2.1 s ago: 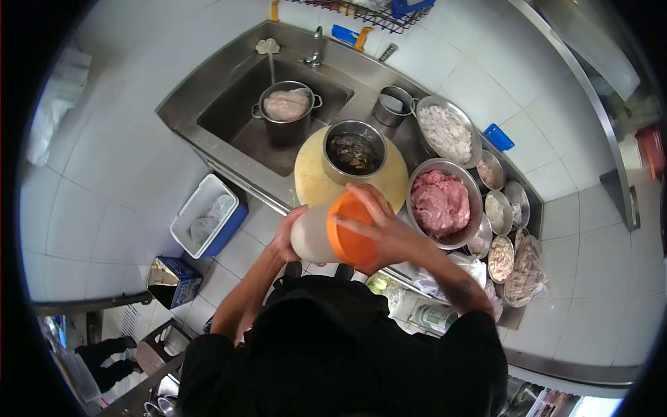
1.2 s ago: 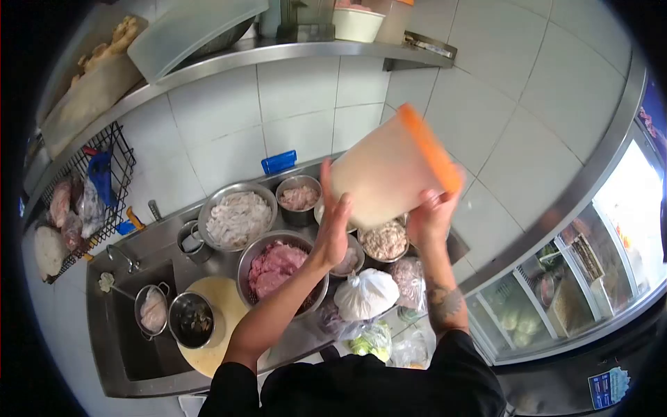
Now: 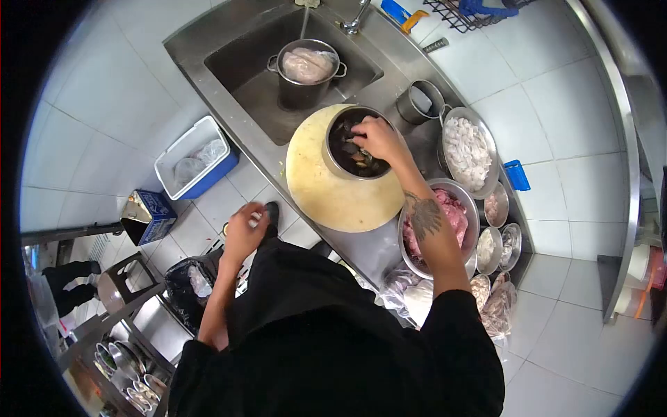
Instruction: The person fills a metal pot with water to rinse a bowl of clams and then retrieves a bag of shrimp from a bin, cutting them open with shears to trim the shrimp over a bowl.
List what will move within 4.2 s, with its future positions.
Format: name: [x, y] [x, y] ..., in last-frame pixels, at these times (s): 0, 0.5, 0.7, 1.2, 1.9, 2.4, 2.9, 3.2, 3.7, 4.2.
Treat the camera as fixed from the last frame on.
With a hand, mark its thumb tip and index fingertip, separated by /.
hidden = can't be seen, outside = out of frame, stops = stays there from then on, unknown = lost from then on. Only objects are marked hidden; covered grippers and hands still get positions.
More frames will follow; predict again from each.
steel pot of clams: [357, 144] [357, 144] [357, 144] [357, 144] [357, 144] [357, 144] [357, 144] [363, 145] [343, 108] [328, 62]
left hand: [264, 212]/[263, 207] [214, 182]/[213, 177] [237, 161]/[244, 159] [186, 199]/[193, 206] [142, 310]/[149, 308] [207, 198]/[215, 191] [181, 296]/[165, 287] [183, 186]/[182, 184] [356, 30]/[352, 20] [360, 28]/[359, 33]
right hand: [360, 131]/[359, 129] [348, 151]/[351, 134] [332, 132]/[341, 115] [363, 153]/[361, 144] [383, 128]/[384, 124] [234, 194]/[235, 186] [387, 153]/[395, 152] [377, 157]/[387, 151] [351, 123]/[353, 119] [338, 72]/[336, 72]

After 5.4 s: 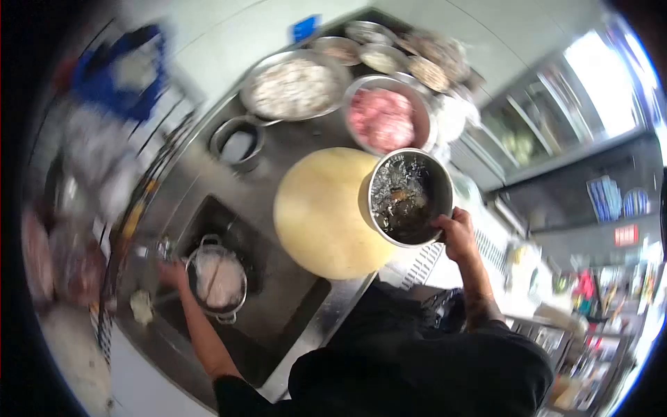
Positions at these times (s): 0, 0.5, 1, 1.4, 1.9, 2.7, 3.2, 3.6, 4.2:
steel pot of clams: [410, 197] [507, 244] [524, 273] [513, 292] [484, 304] [477, 300] [472, 311] [451, 324] [450, 341]
steel pot of bean sprouts: hidden hidden [473, 319] [473, 319] [473, 319] [466, 322] [468, 328] [465, 331] [459, 332]
left hand: [173, 255]/[158, 256] [368, 181]/[362, 157] [516, 161]/[516, 157] [534, 203]/[533, 203] [511, 277]/[509, 277] [477, 324]/[474, 324] [483, 324]/[481, 325] [484, 324]/[483, 324] [498, 249]/[497, 248]
right hand: [435, 220]/[430, 215] [516, 261]/[515, 259] [527, 279]/[526, 278] [517, 289]/[515, 291] [490, 301]/[488, 303] [483, 294]/[480, 297] [479, 303]/[474, 303] [456, 317]/[456, 317] [456, 335]/[453, 334]

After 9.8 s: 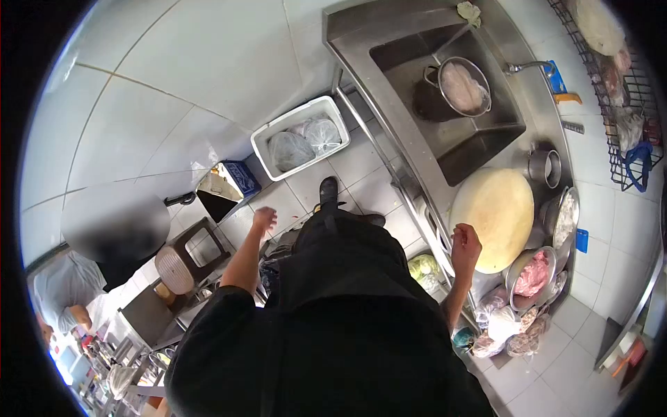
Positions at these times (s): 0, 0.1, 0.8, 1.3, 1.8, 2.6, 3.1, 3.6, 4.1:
knotted white plastic bag of shrimp: [322, 136] [322, 136] [322, 136] [322, 136] [317, 135] [306, 132] [304, 129] [271, 152] [295, 144]
left hand: [273, 208]/[276, 210] [275, 195]/[279, 197] [252, 237]/[256, 236] [317, 304]/[322, 306] [318, 291]/[322, 291] [300, 282]/[304, 282] [300, 286]/[304, 287] [299, 279]/[303, 280] [302, 287]/[306, 286]
right hand: [459, 228]/[458, 225] [458, 222]/[458, 218] [323, 163]/[321, 163] [321, 143]/[322, 144] [321, 149]/[323, 144] [311, 131]/[315, 132] [306, 133]/[310, 135] [280, 141]/[283, 143] [307, 151]/[310, 150]

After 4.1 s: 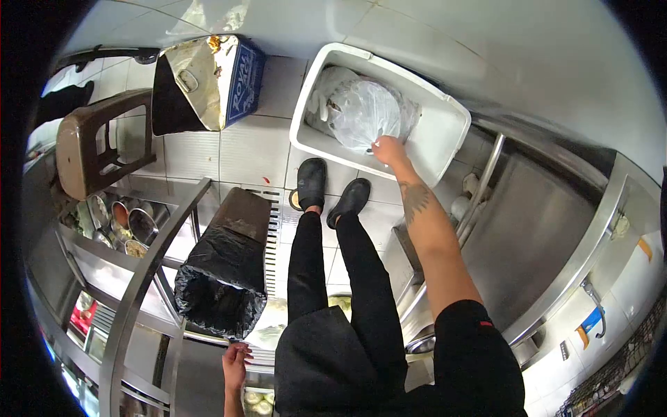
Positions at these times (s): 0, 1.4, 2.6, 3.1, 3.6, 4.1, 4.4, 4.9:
knotted white plastic bag of shrimp: [367, 115] [455, 282] outside [480, 397] [477, 390] [491, 395] stops
left hand: [242, 345]/[246, 345] [242, 368]/[247, 365] [241, 374]/[244, 369] [217, 364]/[219, 357] [240, 358]/[241, 348] [335, 314]/[336, 298] [470, 288]/[464, 283] [514, 296]/[507, 294]
right hand: [373, 143]/[375, 143] [487, 333]/[481, 340] outside outside outside/[483, 416] outside outside outside

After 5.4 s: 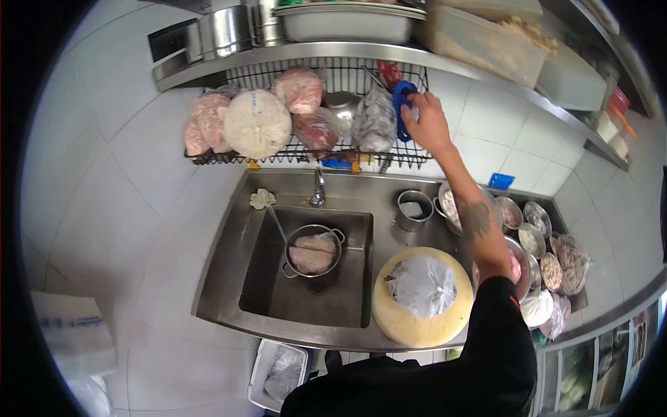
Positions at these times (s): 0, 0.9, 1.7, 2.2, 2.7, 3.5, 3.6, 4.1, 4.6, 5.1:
red kitchen shears: [388, 74] [337, 160] [449, 317] [460, 336] [451, 309] [449, 308] [448, 310] [450, 304] [450, 300] [438, 265]
left hand: [287, 383]/[290, 385] [284, 372]/[287, 373] [444, 327]/[449, 317] [447, 289]/[449, 285] [443, 285]/[447, 283] [440, 281]/[442, 280] [438, 281]/[441, 279] [431, 282]/[434, 281] [409, 275]/[407, 276] [425, 280]/[418, 276]
right hand: [405, 107]/[411, 97] [354, 181]/[348, 179] [431, 336]/[456, 319] [472, 340]/[454, 328] [467, 311]/[443, 303] [466, 309]/[439, 302] [465, 310]/[437, 304] [466, 297]/[440, 302] [450, 298]/[442, 306] [437, 280]/[451, 268]

